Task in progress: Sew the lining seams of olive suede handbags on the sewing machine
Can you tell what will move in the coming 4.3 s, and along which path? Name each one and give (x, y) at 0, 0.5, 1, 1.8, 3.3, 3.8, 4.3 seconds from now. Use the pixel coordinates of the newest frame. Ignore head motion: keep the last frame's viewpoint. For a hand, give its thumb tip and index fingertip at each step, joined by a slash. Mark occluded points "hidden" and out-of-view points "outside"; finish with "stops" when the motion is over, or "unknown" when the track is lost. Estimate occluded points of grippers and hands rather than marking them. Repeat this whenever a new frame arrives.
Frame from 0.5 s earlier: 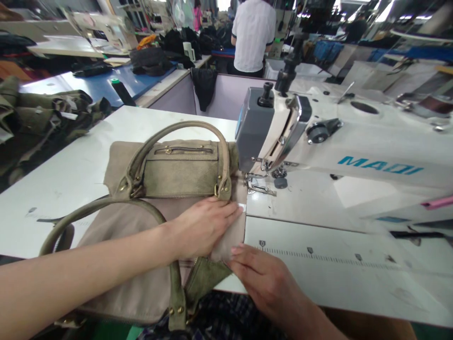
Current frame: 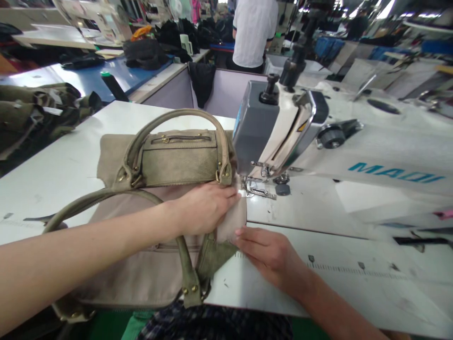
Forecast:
olive suede handbag with beige lining: (159, 203) (162, 203) (169, 204) (177, 177) (144, 199) (113, 229) (102, 227)
left hand: (225, 210)/(240, 199) (230, 281)/(231, 249) (209, 278)/(227, 244) (214, 231)/(231, 211) (93, 282)/(110, 249) unknown
right hand: (245, 245)/(231, 246) (242, 236)/(229, 235) (241, 257)/(226, 253) (248, 225)/(230, 214) (252, 228)/(235, 215) (203, 273)/(192, 232) (186, 229)/(182, 205)

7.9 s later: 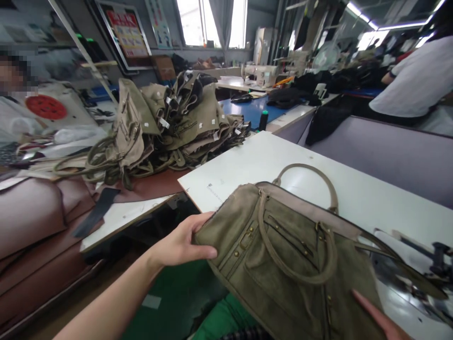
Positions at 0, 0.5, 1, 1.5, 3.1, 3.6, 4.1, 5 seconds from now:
olive suede handbag with beige lining: (290, 264) (313, 282) (297, 294) (169, 226) (336, 274) (334, 273) (318, 261) (329, 233)
left hand: (219, 254)/(231, 226) (249, 225)/(249, 227) (218, 200)/(213, 196) (322, 150)/(309, 142) unknown

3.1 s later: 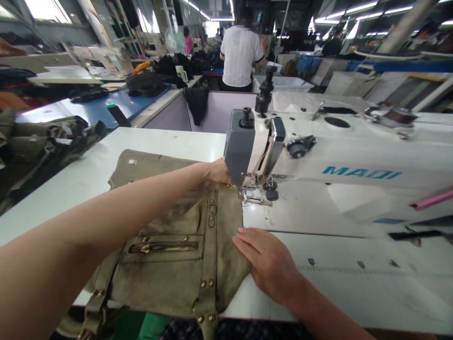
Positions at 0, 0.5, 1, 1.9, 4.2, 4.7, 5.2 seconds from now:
olive suede handbag with beige lining: (173, 236) (173, 237) (173, 232) (172, 202) (68, 226) (47, 237) outside
right hand: (252, 252)/(232, 242) (256, 256)/(234, 238) (256, 257)/(233, 240) (244, 244)/(229, 236) (193, 205)/(174, 193) (140, 181)/(114, 179) (130, 172)/(137, 181)

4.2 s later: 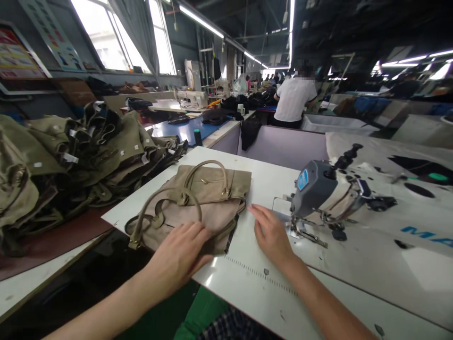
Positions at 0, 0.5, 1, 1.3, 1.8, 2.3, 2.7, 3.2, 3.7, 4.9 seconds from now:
olive suede handbag with beige lining: (195, 208) (185, 211) (169, 202) (193, 228) (198, 232) (193, 241) (190, 243) (200, 242) (206, 240) (208, 238)
left hand: (207, 256)/(207, 239) (176, 248)/(180, 251) (190, 129)/(192, 133) (244, 214)/(259, 209) (252, 202)/(244, 203) (233, 184)/(237, 191) (245, 206)/(249, 195) (268, 231)/(266, 220) (272, 218)/(269, 211) (273, 223)/(266, 215)
right hand: (260, 220)/(248, 206) (230, 191)/(217, 186) (228, 184)/(229, 191) (256, 229)/(255, 217) (265, 227)/(265, 222) (231, 228)/(228, 228) (258, 186)/(254, 169) (269, 290)/(257, 277) (276, 278)/(264, 274) (278, 315)/(262, 289)

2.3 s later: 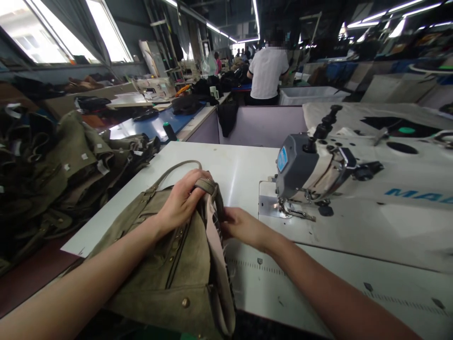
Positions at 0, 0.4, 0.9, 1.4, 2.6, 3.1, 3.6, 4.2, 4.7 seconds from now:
olive suede handbag with beige lining: (166, 260) (169, 257) (181, 253) (190, 248) (192, 244) (188, 246) (199, 254) (215, 237) (214, 233)
left hand: (205, 181)/(212, 187) (226, 200)/(229, 188) (257, 220)/(254, 208) (260, 205)/(256, 198) (262, 209)/(254, 202) (261, 209)/(255, 201) (269, 211)/(263, 207) (275, 203)/(272, 199) (274, 202)/(273, 197)
right hand: (214, 229)/(210, 230) (240, 174)/(233, 156) (264, 284)/(249, 276) (269, 271)/(257, 269) (276, 309)/(256, 286) (269, 299)/(251, 289) (294, 307)/(272, 299) (296, 290)/(291, 301) (293, 283)/(283, 293)

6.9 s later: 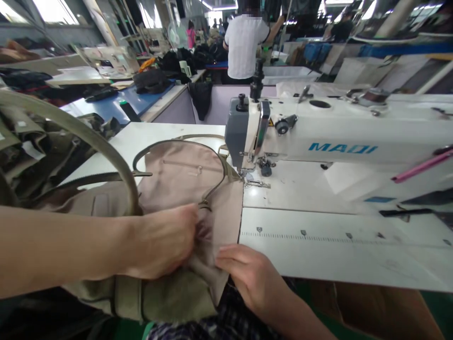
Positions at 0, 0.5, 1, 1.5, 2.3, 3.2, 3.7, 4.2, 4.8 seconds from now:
olive suede handbag with beige lining: (152, 222) (151, 228) (150, 229) (150, 226) (152, 228) (166, 215) (184, 204) (152, 228) (166, 240)
left hand: (194, 259)/(208, 264) (192, 260)/(232, 227) (191, 261)/(236, 234) (191, 262)/(234, 237) (201, 242)/(232, 221) (219, 236)/(239, 204) (215, 198)/(239, 182) (202, 286)/(203, 280) (227, 226)/(221, 212)
right hand: (229, 264)/(210, 264) (227, 253)/(214, 243) (230, 261)/(217, 258) (232, 268)/(219, 262) (238, 241)/(225, 239) (246, 232)/(229, 229) (244, 211)/(229, 209) (239, 229)/(224, 225) (241, 242)/(227, 238)

